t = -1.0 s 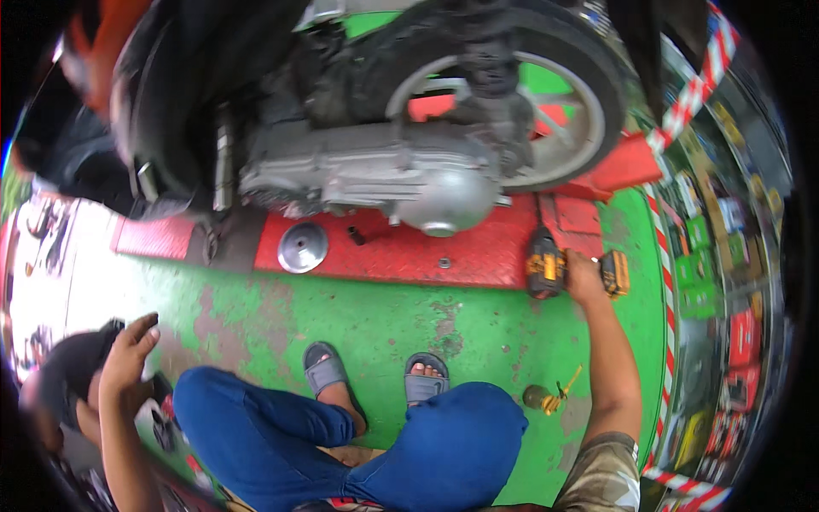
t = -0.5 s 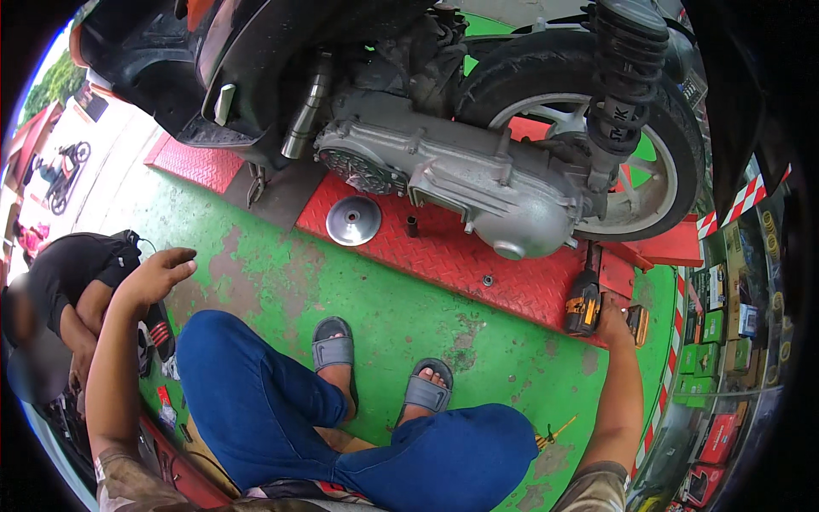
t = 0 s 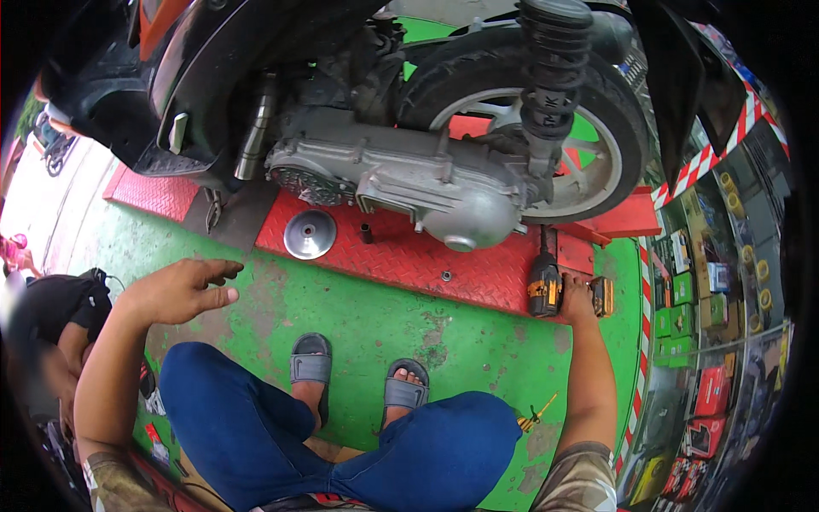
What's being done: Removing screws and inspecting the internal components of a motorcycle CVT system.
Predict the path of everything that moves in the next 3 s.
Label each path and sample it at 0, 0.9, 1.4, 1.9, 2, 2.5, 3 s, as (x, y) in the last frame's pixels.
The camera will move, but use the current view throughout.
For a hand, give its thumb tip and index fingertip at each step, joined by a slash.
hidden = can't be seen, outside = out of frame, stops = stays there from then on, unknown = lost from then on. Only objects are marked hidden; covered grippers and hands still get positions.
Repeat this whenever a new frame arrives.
left hand: (236, 294)/(236, 267) (315, 386)/(318, 331) (337, 389)/(341, 374) (86, 274)/(98, 275) unknown
right hand: (566, 301)/(569, 274) (497, 333)/(498, 322) (386, 346)/(376, 337) unknown

